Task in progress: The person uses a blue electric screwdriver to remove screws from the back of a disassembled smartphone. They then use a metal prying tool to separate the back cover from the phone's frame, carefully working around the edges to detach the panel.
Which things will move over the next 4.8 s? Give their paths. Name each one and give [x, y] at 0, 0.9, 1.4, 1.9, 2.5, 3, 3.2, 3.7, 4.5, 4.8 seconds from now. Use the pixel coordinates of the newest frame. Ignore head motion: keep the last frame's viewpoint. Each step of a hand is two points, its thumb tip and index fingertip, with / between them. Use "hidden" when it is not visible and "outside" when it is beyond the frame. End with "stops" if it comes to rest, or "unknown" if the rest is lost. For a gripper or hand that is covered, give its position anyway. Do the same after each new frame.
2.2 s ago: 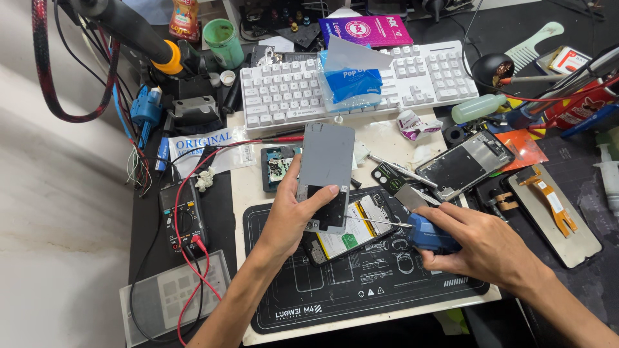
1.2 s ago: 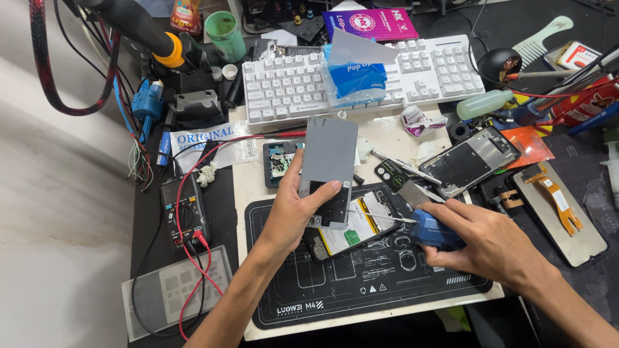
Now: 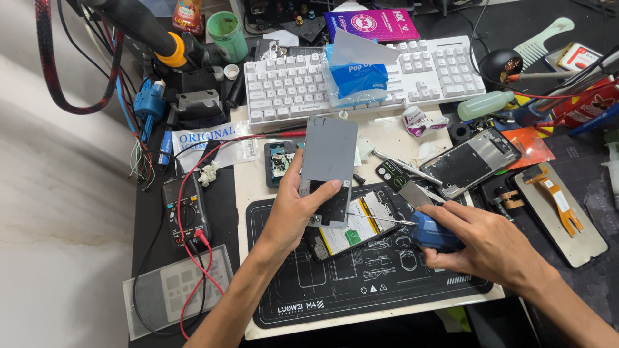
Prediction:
gray phone panel with black patch: [328, 172] [328, 173] [329, 174] [328, 173] [324, 172] [317, 173] [310, 168] [328, 171] stops
blue electric screwdriver: [434, 232] [428, 236] [429, 234] [428, 236] [426, 237] [424, 238] [418, 246] [436, 225] stops
left hand: [338, 184]/[327, 146] [339, 185]/[330, 147] [340, 184]/[330, 146] [339, 185]/[328, 146] [335, 182]/[326, 147] [330, 180]/[314, 148] [325, 174]/[310, 146] [341, 184]/[328, 144] stops
right hand: [421, 256]/[420, 205] [419, 258]/[414, 212] [420, 257]/[415, 209] [419, 260]/[413, 214] [416, 259]/[410, 214] [415, 259]/[410, 216] [413, 265]/[406, 220] [424, 245]/[422, 199] [422, 254]/[419, 206] [420, 250]/[420, 202]

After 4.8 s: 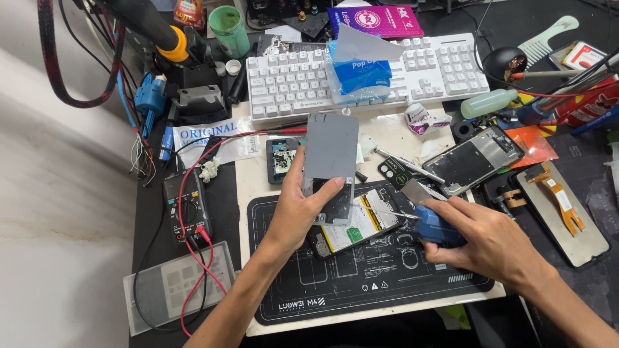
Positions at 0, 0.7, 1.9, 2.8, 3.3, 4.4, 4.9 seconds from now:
blue electric screwdriver: [437, 226] [434, 233] [429, 234] [429, 235] [429, 237] [427, 239] [440, 237]
right hand: [422, 248]/[423, 200] [421, 253]/[420, 207] [422, 255]/[414, 211] [419, 259]/[416, 212] [419, 258]/[414, 212] [420, 261]/[411, 215] [434, 258]/[424, 208]

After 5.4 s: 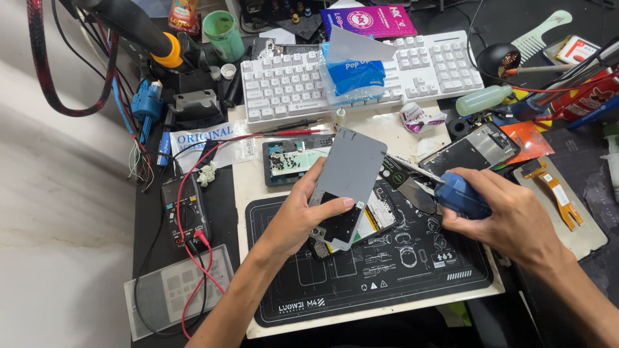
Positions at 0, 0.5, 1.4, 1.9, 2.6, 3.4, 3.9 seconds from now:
gray phone panel with black patch: [346, 188] [345, 186] [344, 185] [344, 185] [343, 178] [409, 175] [409, 175]
blue electric screwdriver: [459, 196] [450, 208] [455, 204] [455, 202] [484, 184] [527, 198] [513, 222]
left hand: [351, 204]/[351, 160] [349, 202]/[348, 158] [348, 201]/[347, 158] [349, 201]/[347, 158] [354, 191]/[345, 152] [416, 191]/[390, 140] [434, 206]/[431, 199]
right hand: [444, 214]/[455, 173] [436, 226]/[441, 185] [440, 222]/[447, 181] [440, 221]/[447, 181] [466, 207]/[472, 160] [507, 219]/[515, 171] [504, 249]/[495, 206]

